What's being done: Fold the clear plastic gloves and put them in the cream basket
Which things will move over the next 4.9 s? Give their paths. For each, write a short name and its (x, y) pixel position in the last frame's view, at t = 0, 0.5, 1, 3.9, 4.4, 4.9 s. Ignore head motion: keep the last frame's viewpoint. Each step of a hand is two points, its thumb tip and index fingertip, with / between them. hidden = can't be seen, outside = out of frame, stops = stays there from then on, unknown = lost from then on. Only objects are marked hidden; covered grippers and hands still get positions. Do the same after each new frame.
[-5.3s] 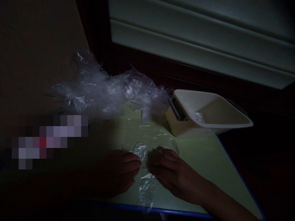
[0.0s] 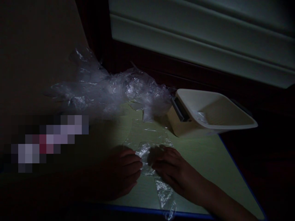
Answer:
clear plastic glove: (147, 156) (151, 155) (150, 153) (150, 147) stops
right hand: (158, 170)/(150, 171) (173, 167)/(163, 165) (166, 169)/(160, 168) (160, 175)/(153, 170) (162, 172)/(154, 169) (164, 180)/(155, 177)

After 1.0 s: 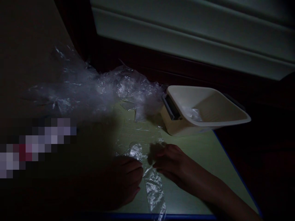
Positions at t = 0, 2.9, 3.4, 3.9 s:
clear plastic glove: (142, 155) (141, 149) stops
right hand: (157, 171)/(152, 170) (151, 178)/(144, 173) (152, 175)/(146, 171) (155, 183)/(146, 180)

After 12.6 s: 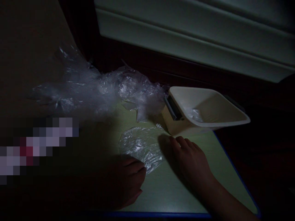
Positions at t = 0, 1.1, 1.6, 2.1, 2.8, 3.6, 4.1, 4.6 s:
clear plastic glove: (142, 145) (145, 173) (143, 167) (143, 166) (147, 163) (139, 160) (141, 157) (142, 158)
left hand: (143, 189)/(143, 181) (130, 150)/(129, 155) (126, 137)/(128, 136) (128, 139)/(130, 130) (128, 136)/(126, 131) (126, 129)/(124, 132) unknown
right hand: (180, 148)/(170, 141) (158, 149)/(152, 151) (153, 140)/(154, 140) (153, 138)/(153, 141) (159, 138)/(160, 139) (154, 141)/(153, 134) (156, 138)/(155, 131) (155, 142)/(155, 132)

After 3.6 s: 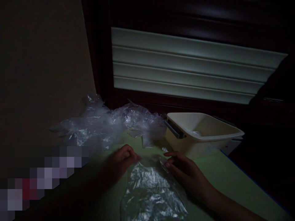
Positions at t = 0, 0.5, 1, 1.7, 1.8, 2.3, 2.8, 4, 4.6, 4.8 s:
clear plastic glove: (153, 193) (155, 191) (156, 193) (157, 200) (157, 200) (156, 202) (155, 203) (153, 202) (151, 192) (151, 192)
right hand: (165, 163)/(163, 158) (167, 160)/(164, 156) (167, 168)/(164, 157) (168, 167)/(171, 169) (168, 167)/(171, 169) (171, 171)/(169, 175) (173, 174)/(167, 181) (173, 182)/(172, 179) (172, 167)/(170, 165) (171, 167)/(169, 164)

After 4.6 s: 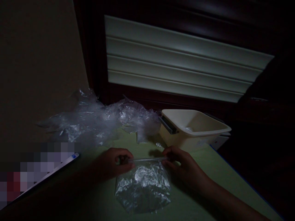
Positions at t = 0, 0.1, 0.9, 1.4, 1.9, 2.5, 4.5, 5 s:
clear plastic glove: (143, 185) (144, 185) (143, 181) (141, 180) (142, 183) (143, 183) (139, 186) (127, 203)
right hand: (164, 161)/(163, 159) (163, 161)/(162, 158) (161, 164)/(162, 165) (160, 165)/(157, 160) (161, 163)/(162, 164) (162, 163)/(159, 163) (169, 188)/(160, 193) outside/(130, 173)

